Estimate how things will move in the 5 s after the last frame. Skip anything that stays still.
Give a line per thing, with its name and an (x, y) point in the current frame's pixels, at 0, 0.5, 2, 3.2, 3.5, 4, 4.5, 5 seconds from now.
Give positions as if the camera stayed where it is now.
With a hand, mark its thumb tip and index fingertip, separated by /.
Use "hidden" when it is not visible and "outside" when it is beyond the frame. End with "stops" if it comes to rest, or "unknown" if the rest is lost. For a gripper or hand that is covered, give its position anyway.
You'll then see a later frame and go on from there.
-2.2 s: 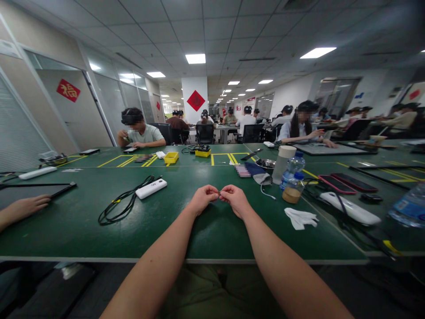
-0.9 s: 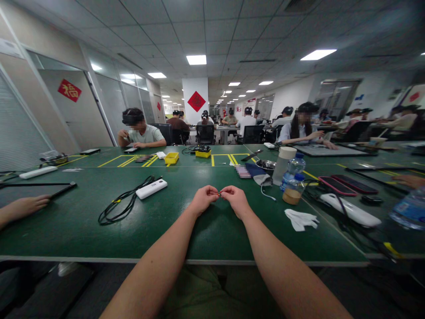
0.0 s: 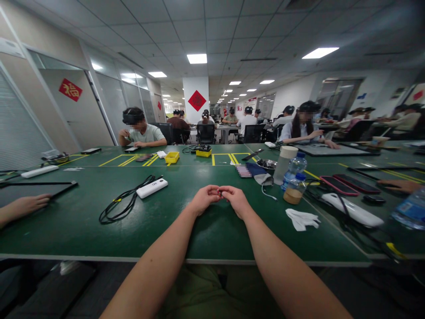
right hand: (223, 194)/(218, 190) (222, 195)/(217, 190) (220, 196)/(216, 194) (225, 199)/(220, 197) (227, 200)/(223, 196) (222, 201)/(219, 200) (220, 197)/(217, 195) (223, 193)/(222, 191)

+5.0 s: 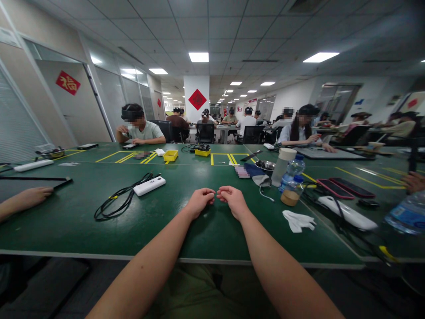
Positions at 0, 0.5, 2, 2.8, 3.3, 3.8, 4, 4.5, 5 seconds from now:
left hand: (215, 195)/(217, 194) (215, 194)/(215, 192) (209, 187)/(214, 191) (214, 196)/(214, 192) (215, 197)/(215, 192) (212, 193)/(216, 193) (214, 198)/(216, 192) stops

